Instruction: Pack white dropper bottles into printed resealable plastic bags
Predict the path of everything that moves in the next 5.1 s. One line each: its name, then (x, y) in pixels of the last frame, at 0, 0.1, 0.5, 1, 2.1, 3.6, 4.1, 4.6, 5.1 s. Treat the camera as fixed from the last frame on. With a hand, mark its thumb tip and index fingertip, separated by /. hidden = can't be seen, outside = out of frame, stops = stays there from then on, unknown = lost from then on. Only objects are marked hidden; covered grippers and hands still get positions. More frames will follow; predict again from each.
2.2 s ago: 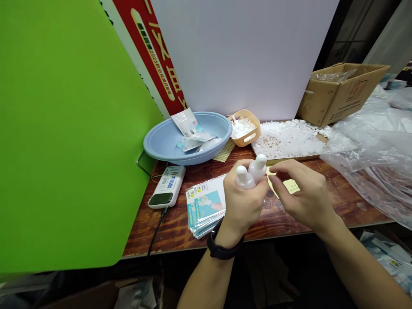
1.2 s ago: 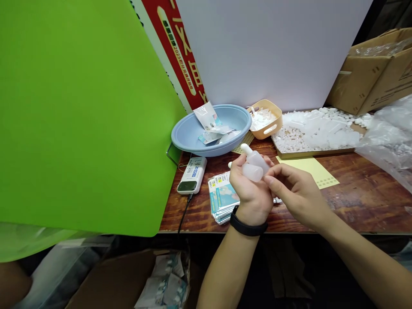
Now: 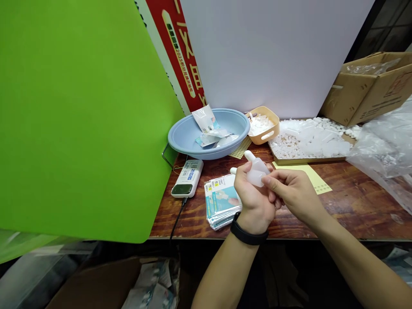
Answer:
pair of white dropper bottles: (255, 172) (255, 172) (258, 167) (296, 175) (292, 193) (256, 192) (230, 193) (236, 199) (240, 199)
printed resealable plastic bag: (228, 194) (228, 194) (228, 194) (228, 194) (241, 195) (225, 200) (218, 206) (230, 214) (229, 216)
right hand: (260, 179)/(267, 193) (259, 180)/(266, 194) (290, 166)/(286, 169) (314, 164)/(301, 171) (285, 183)/(291, 181) (281, 189)/(263, 171) (259, 227)/(249, 220) (265, 229)/(263, 232) (273, 224)/(259, 217)

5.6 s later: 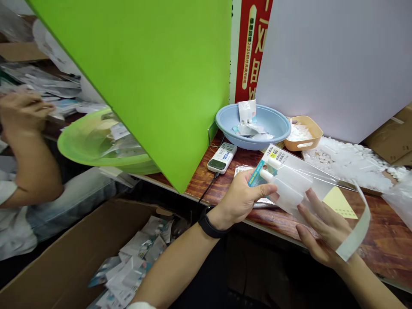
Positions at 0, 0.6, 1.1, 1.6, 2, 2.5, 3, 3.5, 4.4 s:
pair of white dropper bottles: (285, 183) (280, 185) (284, 182) (271, 175) (282, 187) (280, 213) (278, 220) (281, 213) (283, 217)
printed resealable plastic bag: (294, 183) (292, 186) (291, 186) (282, 178) (290, 186) (286, 207) (285, 213) stops
left hand: (283, 186)/(276, 182) (279, 186)/(277, 165) (284, 187)/(276, 168) (276, 175)/(268, 163) (293, 191)/(281, 171) (282, 183)/(279, 160) (287, 182)/(287, 189) (285, 177)/(281, 183) (275, 178)/(274, 184)
right hand: (300, 220)/(303, 207) (303, 220)/(297, 201) (305, 216)/(294, 199) (319, 197)/(312, 178) (304, 192)/(302, 205) (296, 204)/(313, 220) (308, 199)/(298, 208) (307, 199)/(298, 206) (310, 198)/(300, 199)

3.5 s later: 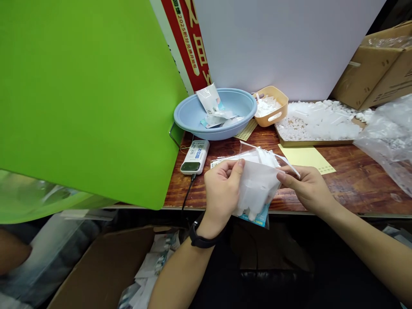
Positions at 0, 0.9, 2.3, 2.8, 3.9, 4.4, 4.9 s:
printed resealable plastic bag: (256, 191) (257, 193) (290, 168) (278, 154) (280, 148) (311, 145) (277, 172)
left hand: (247, 160)/(248, 167) (240, 164)/(242, 170) (264, 191)/(269, 185) (255, 186)/(255, 178) (253, 171)/(249, 166) (259, 176)/(263, 172) (254, 174)/(253, 174)
right hand: (275, 175)/(270, 184) (277, 173)/(270, 176) (322, 185)/(319, 191) (303, 180)/(303, 183) (290, 179)/(284, 163) (286, 185)/(308, 141) (312, 159)/(324, 130)

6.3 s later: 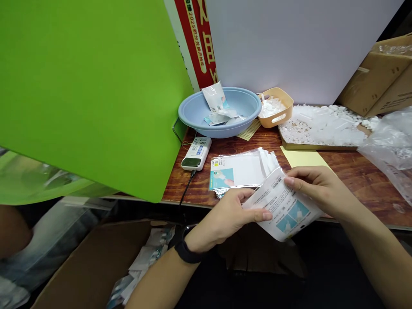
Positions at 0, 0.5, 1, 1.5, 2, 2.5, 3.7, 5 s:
printed resealable plastic bag: (282, 205) (279, 195) (283, 206) (273, 212) (270, 214) (275, 210) (269, 219) (267, 206)
left hand: (276, 216)/(274, 201) (259, 184)/(262, 184) (260, 183)/(255, 166) (269, 183)/(273, 187) (268, 189)/(268, 191) (274, 211)/(274, 204) (263, 194)/(268, 195) (257, 188)/(258, 189)
right hand: (282, 183)/(283, 190) (288, 168)/(284, 176) (284, 185)/(286, 195) (269, 192)/(272, 203) (266, 195)/(268, 205) (273, 189)/(273, 199) (265, 198)/(264, 207) (281, 179)/(275, 173)

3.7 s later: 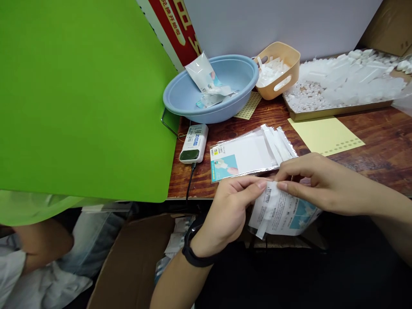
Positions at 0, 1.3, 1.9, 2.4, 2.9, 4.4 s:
printed resealable plastic bag: (283, 210) (279, 195) (264, 199) (268, 201) (269, 198) (265, 200)
left hand: (273, 182)/(279, 181) (265, 174)/(266, 176) (256, 175)/(266, 175) (270, 183)/(281, 182) (274, 190)/(289, 191) (275, 189)/(293, 195)
right hand: (276, 185)/(276, 196) (296, 160)/(286, 153) (315, 180)/(295, 166) (281, 192)/(268, 195) (282, 189)/(278, 198) (289, 185)/(285, 203)

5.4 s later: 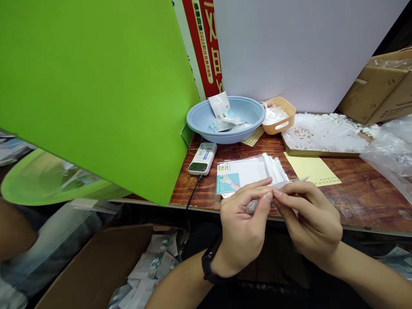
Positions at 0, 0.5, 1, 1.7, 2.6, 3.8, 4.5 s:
printed resealable plastic bag: (274, 191) (276, 183) (274, 182) (279, 180) (281, 182) (283, 190) (290, 192)
left hand: (269, 194)/(280, 194) (266, 192)/(277, 191) (267, 186)/(275, 186) (276, 182)/(285, 182) (286, 177)/(293, 178) (294, 185)/(301, 187) (291, 182)/(296, 185)
right hand: (279, 198)/(271, 199) (274, 197)/(270, 200) (274, 191)/(271, 188) (284, 185)/(281, 191) (293, 179)/(288, 184) (299, 188)/(301, 195) (299, 188)/(302, 195)

